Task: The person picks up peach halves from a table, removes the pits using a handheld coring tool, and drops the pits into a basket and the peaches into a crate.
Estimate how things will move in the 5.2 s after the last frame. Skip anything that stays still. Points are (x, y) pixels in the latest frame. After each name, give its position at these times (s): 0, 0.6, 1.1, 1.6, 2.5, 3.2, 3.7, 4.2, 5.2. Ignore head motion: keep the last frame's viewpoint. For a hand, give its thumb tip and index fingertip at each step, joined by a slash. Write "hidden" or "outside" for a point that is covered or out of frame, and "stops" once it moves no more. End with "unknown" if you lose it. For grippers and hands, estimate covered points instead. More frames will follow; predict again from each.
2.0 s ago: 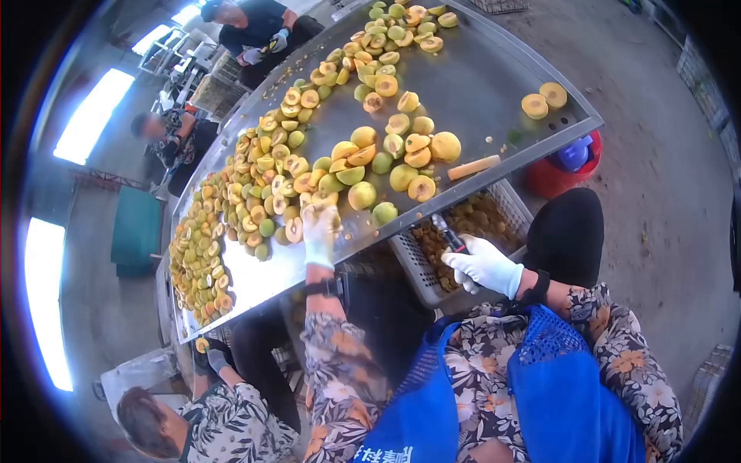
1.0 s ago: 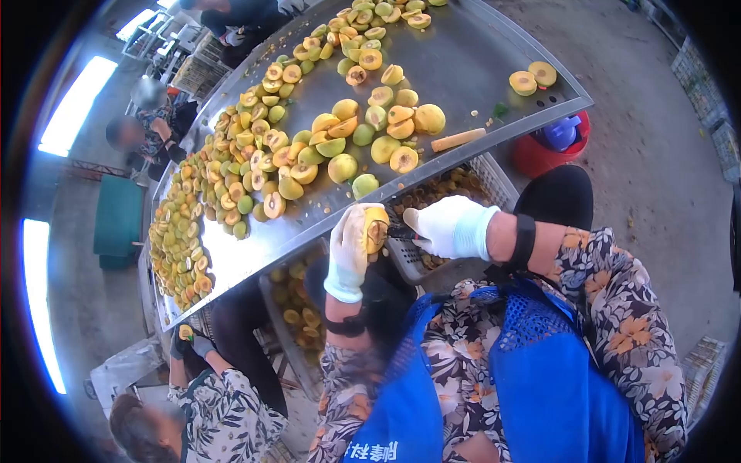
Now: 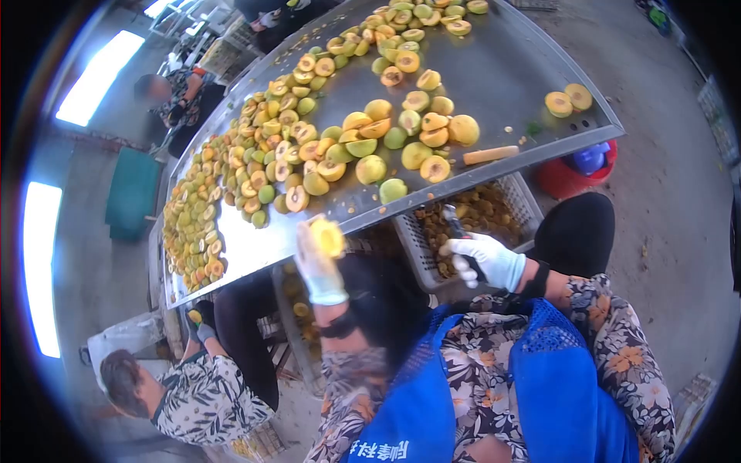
black and red coring tool: (459, 235) (452, 235) (362, 198) (419, 230) (426, 244) (431, 252) (424, 261) (465, 239) (423, 233)
yellow peach half: (298, 198) (302, 197) (345, 224) (384, 227) (405, 237) (409, 246) (406, 242) (309, 255) hidden
yellow peach half: hidden hidden hidden (373, 198) (373, 198) (373, 198) (373, 198) (373, 198) (402, 215)
left hand: (300, 226)/(323, 219) (306, 192)/(294, 192) (343, 220)/(339, 199) (356, 216)/(370, 203) (378, 208)/(395, 209) (389, 216)/(401, 217) (373, 218)/(403, 215) (282, 241)/(295, 235) (373, 199)/(397, 194)
right hand: (451, 244)/(445, 253) (446, 256)/(451, 258) (364, 218)/(373, 204) (421, 248)/(433, 234) (437, 253)/(442, 245) (445, 271)/(446, 257) (427, 290)/(449, 297) (461, 254)/(468, 249) (427, 251)/(437, 239)

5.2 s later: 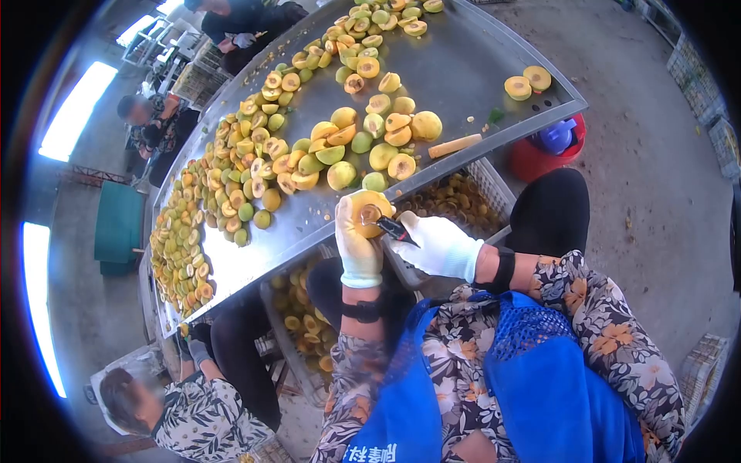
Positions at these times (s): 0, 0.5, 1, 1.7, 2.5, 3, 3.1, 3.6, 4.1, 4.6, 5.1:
black and red coring tool: (393, 228) (398, 239) (418, 227) (425, 221) (389, 234) (386, 239) (388, 237) (401, 245) (398, 247) (425, 242) hidden
yellow peach half: (369, 213) (379, 221) (323, 230) hidden hidden hidden hidden hidden hidden hidden hidden
yellow-green peach half: (342, 175) (342, 175) (342, 175) (336, 180) (364, 220) (365, 217) (366, 218) (378, 231) (384, 223) (349, 211) hidden
left hand: (340, 201)/(364, 194) (345, 213)/(363, 202) (309, 225)/(310, 216) (331, 168)/(333, 165) (349, 213)/(352, 198) (338, 209)/(355, 198) (341, 211)/(354, 198) (352, 212)/(376, 206) (349, 207)/(384, 199) (319, 214)/(336, 197) (310, 178)/(292, 174)
right hand: (397, 245)/(408, 232) (402, 263)/(408, 267) (414, 243)/(416, 257) (420, 240)/(426, 242) (395, 256)/(405, 246) (390, 261)/(397, 259) (393, 267)/(408, 270) (407, 276)/(432, 278) (404, 275)/(415, 279) (437, 255)/(439, 240) (441, 234)/(448, 235)

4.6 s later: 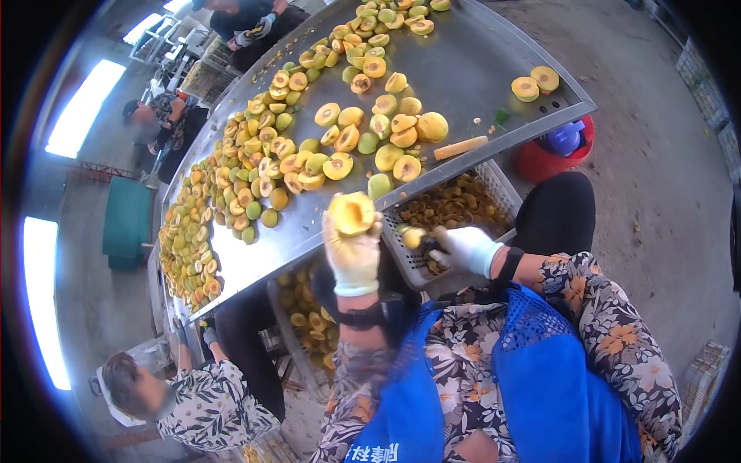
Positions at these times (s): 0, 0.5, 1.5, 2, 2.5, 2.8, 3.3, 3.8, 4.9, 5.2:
black and red coring tool: (430, 244) hidden hidden hidden (431, 242) (423, 232) (417, 245) (408, 247) (400, 245) (397, 246)
yellow-green peach half: (337, 166) (337, 166) hidden hidden (394, 217) (393, 219) (392, 223) (389, 221) stops
left hand: (323, 216)/(341, 199) (317, 179)/(298, 174) unknown
right hand: (441, 257)/(444, 242) (446, 236)/(453, 237) unknown

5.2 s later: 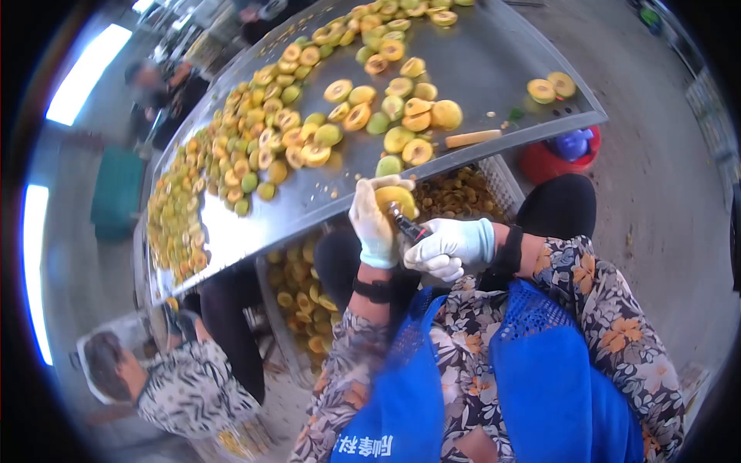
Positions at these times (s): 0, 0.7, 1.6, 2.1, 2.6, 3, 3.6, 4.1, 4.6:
black and red coring tool: (408, 227) (444, 201) (395, 195) (399, 184) (417, 219) (411, 223) (405, 229) (455, 226) (454, 195)
yellow-green peach half: (394, 204) (286, 296) hidden hidden hidden hidden hidden hidden hidden
yellow peach half: (315, 154) (315, 154) (337, 181) (389, 206) (381, 201) (388, 206) (397, 201) (290, 240) hidden
yellow-green peach half: (328, 135) (328, 135) (328, 135) (328, 135) (328, 135) (328, 135) (328, 135) (328, 135) (344, 137)
left hand: (356, 183)/(386, 180) (257, 252)/(264, 247) (330, 178)/(328, 163) (372, 195)/(378, 184) (355, 191)/(367, 178) (353, 197)/(371, 180) (356, 183)/(384, 175) (272, 222)/(280, 220) (354, 142)/(334, 128)
right hand: (411, 261)/(425, 267) (444, 218)/(455, 208) (394, 212)/(402, 197) (398, 201)/(410, 187) (416, 236)/(428, 224) (412, 242)/(422, 235) (403, 262)/(406, 263) (457, 234)/(462, 225) (459, 214)/(467, 207)

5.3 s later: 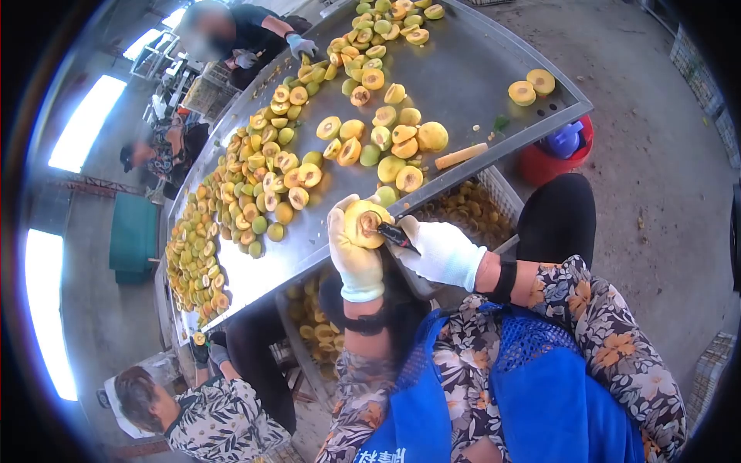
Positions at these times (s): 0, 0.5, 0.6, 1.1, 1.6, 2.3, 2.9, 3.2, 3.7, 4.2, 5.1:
black and red coring tool: (394, 234) (403, 255) (403, 260) (397, 257) (448, 224) (431, 221) (404, 237) (413, 241) (409, 250) (415, 252) (409, 243)
yellow-green peach half: (366, 223) (381, 249) (383, 250) (381, 235) hidden hidden hidden hidden hidden hidden hidden
yellow peach half: (391, 169) (391, 169) (391, 169) (391, 169) (391, 169) (367, 175) (380, 218) (389, 226) (393, 226) (340, 237) (370, 248)
left hand: (331, 214)/(352, 199) (355, 224)/(373, 219) (362, 220)/(384, 221) (346, 218)/(375, 209) (298, 240)/(299, 237) (348, 171)/(366, 156) (346, 209)/(368, 192) (364, 201)/(382, 202) (360, 203)/(391, 199) (308, 222)/(336, 213) (334, 232)/(357, 222)
right hand: (398, 250)/(406, 236) (412, 277)/(426, 273) (409, 289)/(428, 293) (401, 288)/(405, 292) (445, 239)/(453, 234) (436, 240)/(442, 224) (407, 253)/(415, 236) (421, 269)/(433, 270) (418, 278)/(425, 285) (420, 268)/(426, 256) (422, 262)/(424, 252)

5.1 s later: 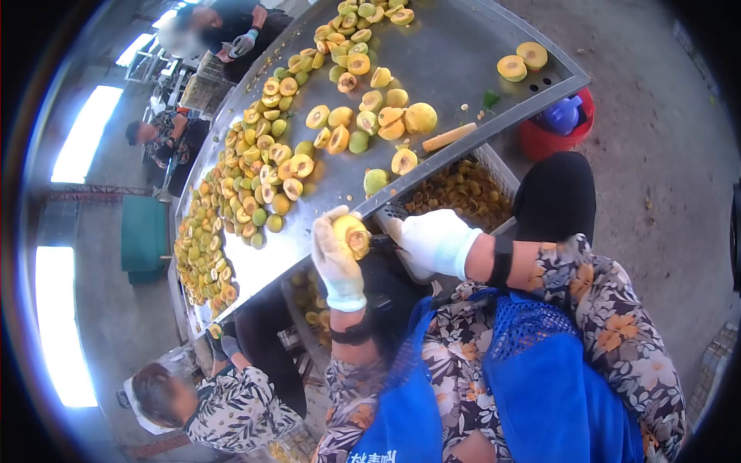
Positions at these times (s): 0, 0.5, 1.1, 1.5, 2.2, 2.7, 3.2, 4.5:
black and red coring tool: (394, 229) (438, 224) (415, 211) (384, 221) (390, 234) (388, 231) (379, 243) (382, 244)
yellow peach half: (351, 237) (300, 293) hidden hidden hidden hidden hidden hidden
green peach half: (375, 182) (375, 182) (348, 174) (355, 210) (361, 226) (356, 230) (352, 228) (347, 227)
left hand: (314, 224)/(340, 212) (298, 233)/(293, 232) (330, 172)/(351, 158) (324, 197)/(352, 185) (337, 209)/(358, 208) (332, 217)/(360, 213) (314, 216)/(351, 205) (316, 224)/(339, 200)
right hand: (407, 248)/(410, 238) (452, 232)/(458, 222) (424, 228)/(431, 217) (391, 235)/(400, 222) (401, 255)/(406, 242) (404, 243)/(409, 227) (383, 265)/(394, 249) (389, 266)/(392, 259)

